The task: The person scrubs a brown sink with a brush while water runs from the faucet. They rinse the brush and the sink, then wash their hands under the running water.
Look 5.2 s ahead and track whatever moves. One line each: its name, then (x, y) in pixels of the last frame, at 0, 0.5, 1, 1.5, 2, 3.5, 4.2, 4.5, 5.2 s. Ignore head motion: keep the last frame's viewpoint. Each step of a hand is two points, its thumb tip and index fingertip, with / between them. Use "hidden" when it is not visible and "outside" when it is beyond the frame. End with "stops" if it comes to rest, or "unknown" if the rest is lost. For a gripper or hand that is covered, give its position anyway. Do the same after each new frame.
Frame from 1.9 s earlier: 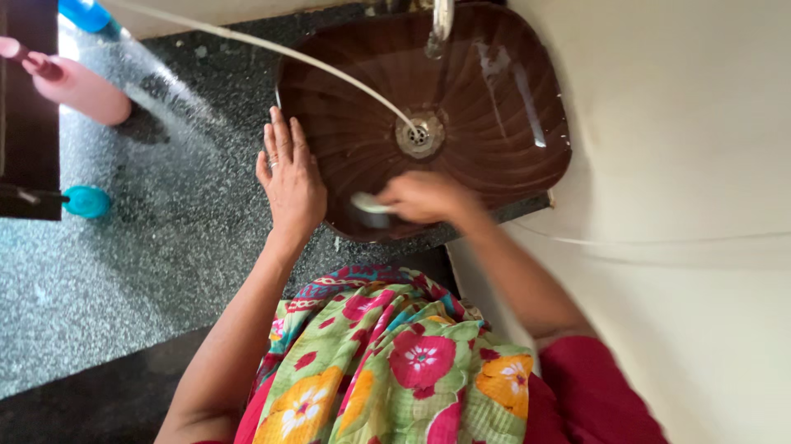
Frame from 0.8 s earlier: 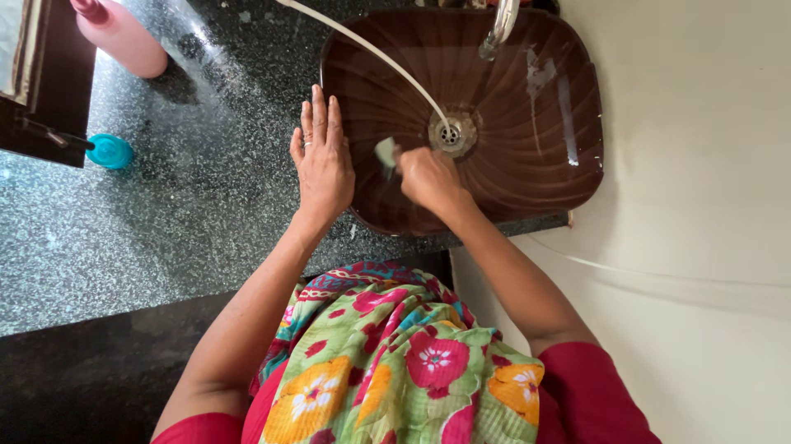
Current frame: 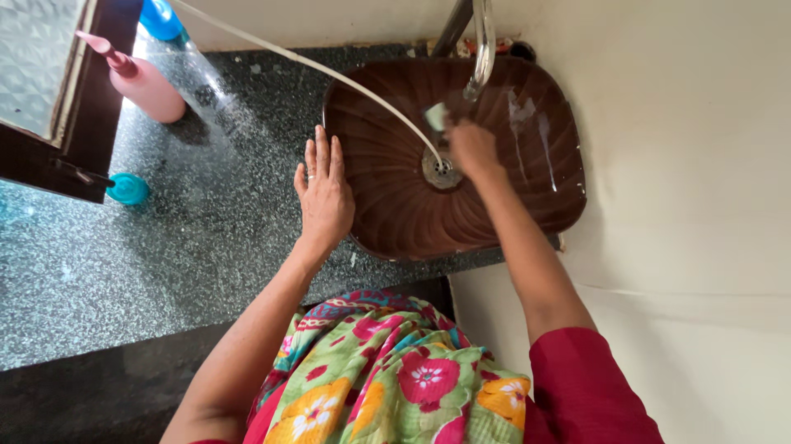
pale green scrub brush: (439, 118) (429, 74) (506, 66) (512, 79) (424, 115) (502, 211) (523, 189) (379, 207) (444, 106)
left hand: (339, 185)/(331, 137) (339, 181)/(332, 135) (339, 185)/(331, 135) (337, 184)/(331, 135) (337, 182)/(330, 132) (331, 177)/(326, 133) (336, 180)/(337, 137) (367, 192)/(374, 157) (359, 186)/(379, 167)
right hand: (459, 136)/(452, 114) (444, 100)/(440, 74) (506, 92)/(515, 68) (512, 111)/(520, 86) (444, 131)/(439, 132) (522, 212)/(523, 215) (532, 200)/(533, 199) (400, 220)/(396, 219) (457, 134)/(456, 121)

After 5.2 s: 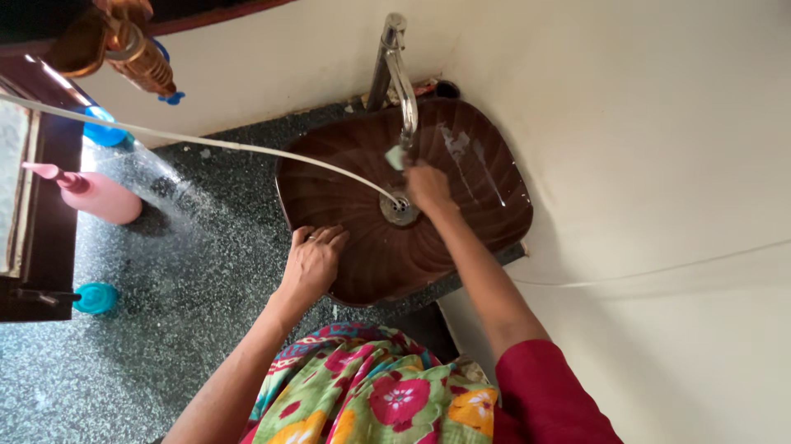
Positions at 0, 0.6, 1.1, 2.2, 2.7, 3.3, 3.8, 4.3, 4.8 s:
pale green scrub brush: (398, 158) (431, 243) (328, 191) (495, 230) (317, 208) (292, 153) (411, 260) (390, 156) (479, 180)
left hand: (330, 254)/(345, 231) (328, 246)/(340, 230) (313, 248)/(320, 209) (314, 249)/(317, 212) (301, 248)/(273, 208) (294, 249)/(269, 209) (300, 237)/(273, 204) (324, 252)/(330, 228) (322, 252)/(328, 238)
right hand: (417, 179)/(413, 168) (445, 241)/(445, 243) (347, 201)/(338, 198) (506, 231)/(507, 233) (328, 215)/(317, 206) (309, 169)/(299, 146) (433, 258)/(419, 256) (404, 165)/(395, 153) (490, 179)/(493, 184)

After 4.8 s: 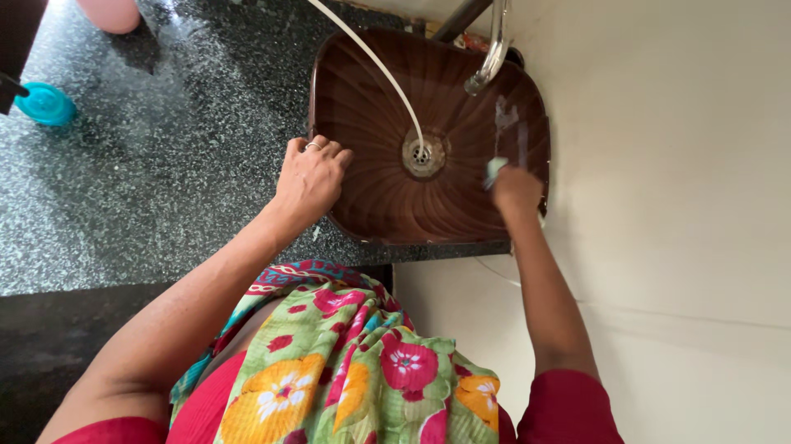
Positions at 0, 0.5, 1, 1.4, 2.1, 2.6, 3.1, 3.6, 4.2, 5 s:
pale green scrub brush: (496, 171) (380, 122) (394, 221) (361, 219) (373, 219) (410, 205) (489, 195) (456, 196) (454, 205) (462, 98)
left hand: (334, 172)/(345, 161) (335, 171)/(347, 155) (327, 165)/(342, 128) (332, 155)/(353, 113) (365, 191)/(379, 160) (364, 186)/(380, 154) (361, 184)/(374, 155) (359, 185)/(373, 156) (360, 183)/(372, 154) (360, 185)/(370, 162)
right hand: (506, 175)/(505, 181) (385, 149)/(381, 147) (416, 229)/(401, 218) (386, 232)/(374, 217) (392, 219)/(379, 216) (435, 215)/(429, 211) (499, 199)/(497, 199) (466, 189)/(469, 199) (469, 206)/(467, 210) (462, 118)/(462, 111)

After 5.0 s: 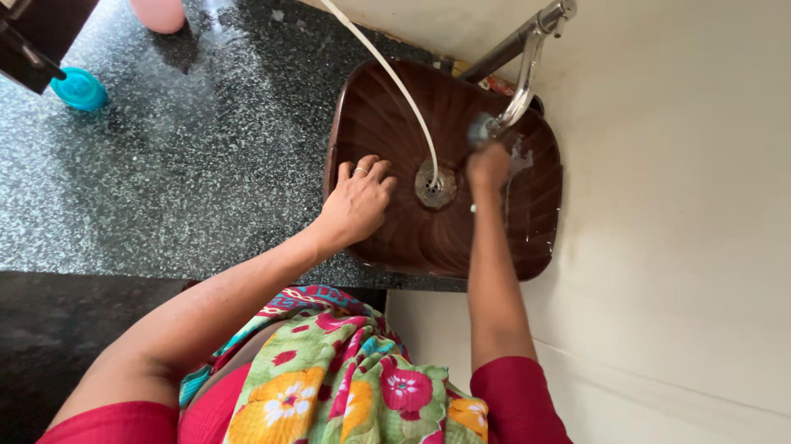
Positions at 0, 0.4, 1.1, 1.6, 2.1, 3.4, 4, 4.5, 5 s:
pale green scrub brush: (483, 131) (467, 89) (426, 137) (421, 216) (359, 124) (355, 231) (472, 189) (438, 135) (498, 132)
left hand: (375, 204)/(388, 183) (373, 202)/(386, 183) (372, 204)/(387, 183) (375, 200)/(392, 174) (362, 197)/(388, 149) (366, 190)/(388, 169) (361, 187)/(383, 170) (355, 192)/(381, 174) (352, 193)/(374, 179)
right hand: (480, 150)/(481, 142) (470, 118)/(475, 94) (446, 161)/(445, 159) (431, 233)/(432, 234) (364, 153)/(367, 145) (379, 254)/(375, 253) (486, 210)/(483, 210) (450, 165)/(446, 154) (484, 158)/(501, 138)

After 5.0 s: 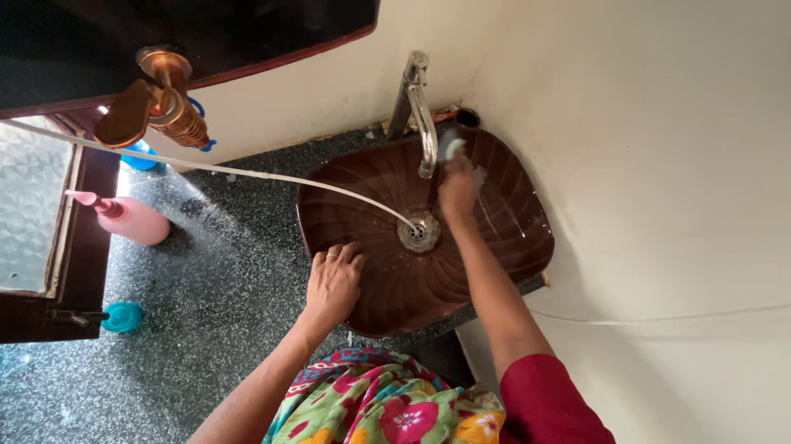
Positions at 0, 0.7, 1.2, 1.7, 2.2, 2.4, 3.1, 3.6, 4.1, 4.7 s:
pale green scrub brush: (454, 148) (461, 140) (494, 197) (352, 191) (484, 254) (438, 264) (443, 258) (386, 274) (420, 184) (417, 175)
left hand: (351, 278)/(363, 256) (350, 277)/(362, 257) (350, 275)/(364, 254) (341, 269)/(352, 226) (354, 263)/(352, 235) (347, 263)/(354, 236) (345, 265)/(351, 240) (348, 264)/(350, 238) (348, 265)/(353, 242) (354, 262)/(353, 250)
right hand: (456, 176)/(460, 151) (466, 161)/(472, 139) (501, 213)/(502, 215) (355, 219)/(361, 197) (491, 255)/(494, 260) (444, 271)/(449, 274) (455, 263)/(456, 262) (412, 273)/(409, 272) (444, 197)/(426, 184) (440, 192)/(428, 186)

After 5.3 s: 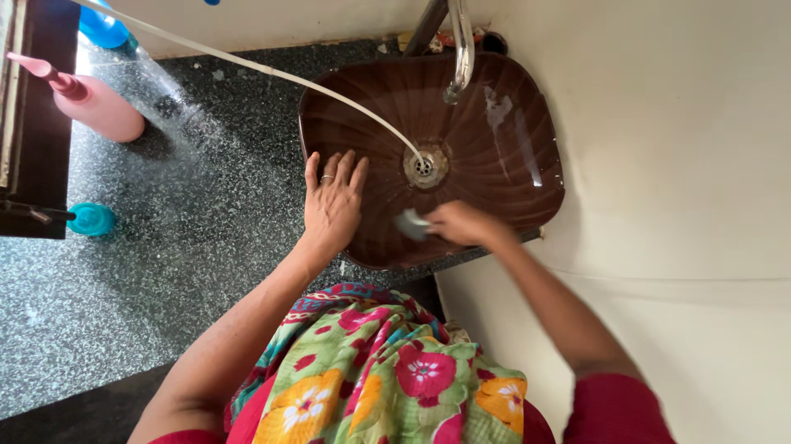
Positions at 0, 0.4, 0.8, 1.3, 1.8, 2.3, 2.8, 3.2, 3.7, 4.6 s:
pale green scrub brush: (414, 223) (415, 217) (506, 206) (469, 204) (380, 206) (421, 226) (401, 118) (504, 84) (456, 210) (523, 178)
left hand: (352, 196)/(362, 159) (360, 181)/(353, 143) (354, 187)/(356, 157) (347, 192)/(357, 163) (347, 195)/(355, 169) (344, 192)/(354, 163) (347, 195)/(355, 167) (347, 187)/(353, 164) (348, 184)/(355, 155) (345, 177)/(345, 150)
right hand: (437, 225)/(428, 226) (366, 189)/(366, 184) (508, 213)/(509, 217) (477, 203)/(480, 206) (401, 225)/(399, 221) (438, 230)/(434, 229) (426, 131)/(405, 109) (500, 95)/(514, 78) (469, 218)/(466, 215) (538, 180)/(538, 180)

